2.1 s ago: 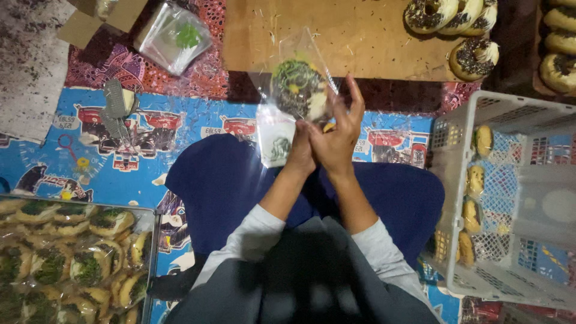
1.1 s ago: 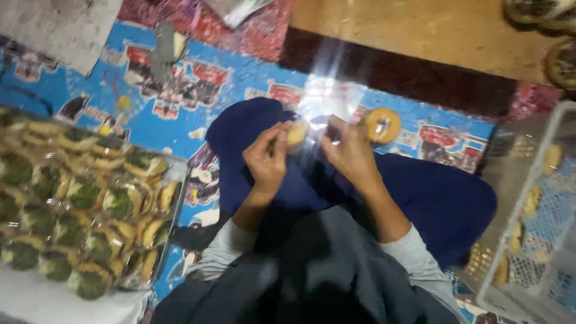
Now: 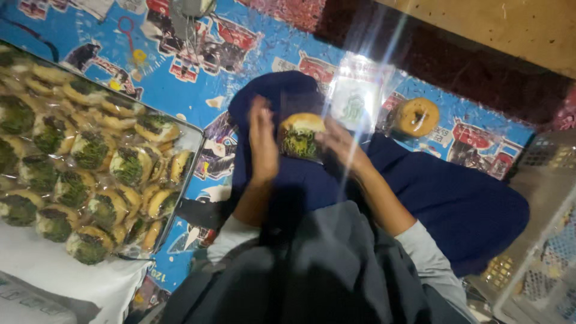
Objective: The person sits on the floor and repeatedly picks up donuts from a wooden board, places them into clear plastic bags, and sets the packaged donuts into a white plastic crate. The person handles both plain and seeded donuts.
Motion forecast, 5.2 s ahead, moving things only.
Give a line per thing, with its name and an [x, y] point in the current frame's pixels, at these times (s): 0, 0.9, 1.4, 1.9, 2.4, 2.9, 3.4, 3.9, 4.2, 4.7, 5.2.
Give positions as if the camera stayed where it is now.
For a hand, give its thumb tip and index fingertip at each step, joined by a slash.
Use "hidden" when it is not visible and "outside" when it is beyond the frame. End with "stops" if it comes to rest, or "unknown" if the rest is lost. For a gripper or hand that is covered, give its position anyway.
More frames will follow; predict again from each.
sprinkled donut: [302, 136] [311, 121] [425, 112] [411, 110] [407, 100] outside hidden hidden hidden hidden hidden
clear plastic bag: [302, 131] [313, 120] [424, 113] [410, 111] [407, 100] outside hidden hidden hidden hidden hidden
bagged donut: [418, 118] [418, 118] [421, 123] [414, 126] [439, 105] outside hidden hidden hidden hidden hidden
left hand: [262, 110]/[263, 96] [293, 127]/[292, 137] [423, 107]/[413, 104] [409, 104]/[408, 101] [399, 94]/[408, 87] [471, 128]/[466, 98] [340, 98]/[339, 93] [348, 92]/[347, 85] [349, 92]/[350, 79] [349, 91]/[348, 85] [371, 92]/[371, 83]
right hand: [319, 136]/[322, 113] [360, 127]/[361, 117] [441, 113]/[449, 110] [439, 109]/[432, 120] [494, 105]/[508, 96] outside [574, 178]/outside [555, 167]/[559, 163] [542, 152]/[571, 148] outside outside

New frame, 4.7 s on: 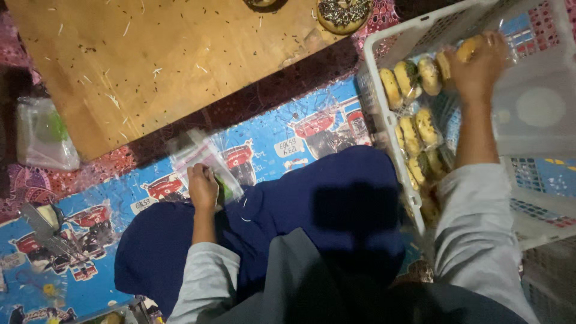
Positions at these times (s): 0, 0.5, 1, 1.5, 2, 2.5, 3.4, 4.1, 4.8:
clear plastic bag: hidden hidden hidden hidden hidden [213, 170] [203, 166] [196, 154] [235, 116]
left hand: [210, 171]/[205, 168] [217, 165]/[210, 161] [402, 79]/[407, 67] [397, 80]/[395, 72] [426, 67]/[428, 62] [137, 175]/[128, 174] [205, 160]/[198, 152] [178, 156]/[172, 152] [226, 121]/[217, 86]
right hand: [464, 48]/[481, 37] [472, 65]/[527, 44] [434, 66]/[462, 49] [428, 74]/[452, 55] [433, 67]/[446, 55] [402, 88]/[403, 85] [217, 151]/[220, 140] [197, 179]/[177, 158] [237, 149]/[215, 127]

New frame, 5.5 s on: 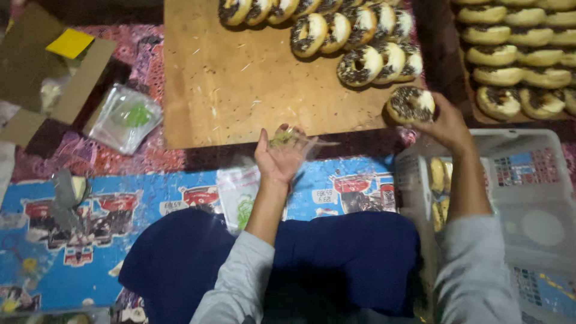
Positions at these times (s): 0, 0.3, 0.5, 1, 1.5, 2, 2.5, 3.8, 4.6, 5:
sprinkled donut: [411, 106] [334, 165] [291, 163] [249, 180] [186, 297] [189, 294] [193, 291] [290, 206] [283, 205] [283, 205]
clear plastic bag: [290, 146] [281, 141] [290, 161] [251, 178] [187, 287] [191, 286] [195, 285] [290, 206] [284, 204] [284, 204]
clear plastic bag: hidden hidden hidden hidden hidden hidden hidden [256, 200] [238, 198] [252, 187]
left hand: [264, 130]/[284, 127] [253, 133]/[271, 123] [240, 152]/[263, 127] [274, 216]/[271, 205] [161, 275]/[170, 269] [176, 281]/[178, 273] [141, 295]/[149, 277] [257, 194]/[256, 190] [237, 179]/[232, 171] [246, 183]/[245, 178]
right hand: [409, 126]/[420, 94] [333, 186]/[341, 153] [286, 188]/[311, 149] [272, 196]/[270, 169] [191, 275]/[190, 269] [181, 276]/[169, 266] [211, 277]/[203, 261] [289, 185]/[297, 173] [247, 189]/[246, 171] [262, 177]/[258, 172]

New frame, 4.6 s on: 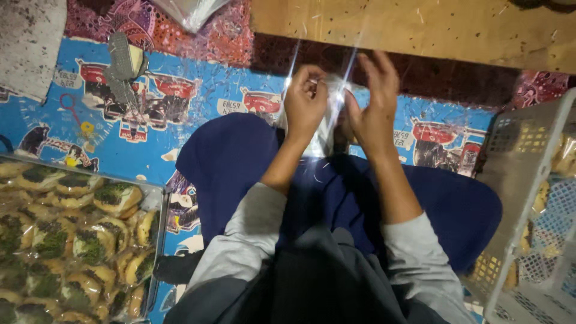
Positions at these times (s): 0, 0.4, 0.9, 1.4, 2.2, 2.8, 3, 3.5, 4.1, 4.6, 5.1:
sprinkled donut: outside outside outside outside [372, 49] [363, 65] [360, 68] [328, 106] [249, 200] [247, 193] [262, 183]
clear plastic bag: [320, 103] [354, 93] [399, 49] [368, 40] [372, 36] [361, 64] [355, 68] [325, 110] [248, 192] [245, 189] [260, 181]
left hand: [324, 81]/[322, 68] [339, 87]/[341, 80] [392, 99]/[389, 71] [336, 10]/[356, 9] [331, 43]/[362, 21] [380, 134]/[382, 125] [384, 121]/[363, 103] [341, 172]/[336, 136] [226, 170]/[232, 163] [220, 183]/[226, 175] [211, 169]/[241, 164]
right hand: [352, 93]/[365, 67] [378, 81]/[376, 73] [391, 86]/[414, 49] [520, 7]/outside [356, 73]/[402, 34] [370, 88]/[396, 52] [364, 90]/[393, 57] [335, 129]/[344, 89] [249, 185]/[248, 178] [291, 135]/[290, 120] [285, 160]/[275, 156]

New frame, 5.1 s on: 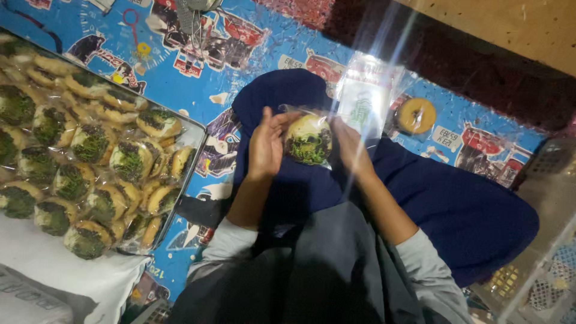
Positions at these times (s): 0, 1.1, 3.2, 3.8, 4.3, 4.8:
sprinkled donut: [309, 140] [304, 129] hidden hidden hidden hidden
clear plastic bag: hidden hidden [360, 90] [449, 79] [521, 71] [510, 19]
left hand: [268, 110]/[296, 114] [283, 138]/[282, 147] [354, 89]/[356, 84] [432, 54]/[434, 27] [499, 65]/[509, 32] outside
right hand: [338, 122]/[324, 119] [333, 129]/[333, 135] unknown

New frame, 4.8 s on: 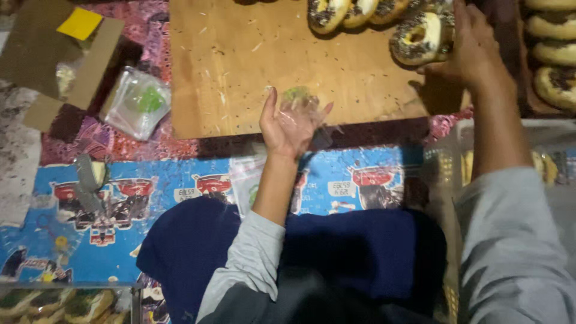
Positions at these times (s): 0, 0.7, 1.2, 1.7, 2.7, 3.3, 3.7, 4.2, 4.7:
sprinkled donut: [419, 39] [303, 153] [282, 168] [312, 117] [357, 90] [251, 153] [239, 163] [201, 284] [206, 300]
clear plastic bag: [303, 112] [298, 128] [282, 154] [247, 148] [270, 133] [244, 146] [236, 162] [205, 273] [211, 290]
left hand: [273, 92]/[294, 93] [266, 125]/[281, 110] [250, 130]/[251, 123] [214, 145]/[218, 139] [245, 133]/[249, 124] [246, 146]/[251, 130] [267, 204]/[255, 195] [189, 264]/[194, 257] [204, 276]/[205, 267]
right hand: [424, 77]/[451, 10] [306, 168]/[327, 132] [298, 184]/[305, 150] [295, 160]/[297, 144] [348, 108]/[374, 80] [250, 172]/[254, 143] [252, 178]/[254, 150] [218, 255]/[222, 245] [201, 275]/[186, 264]

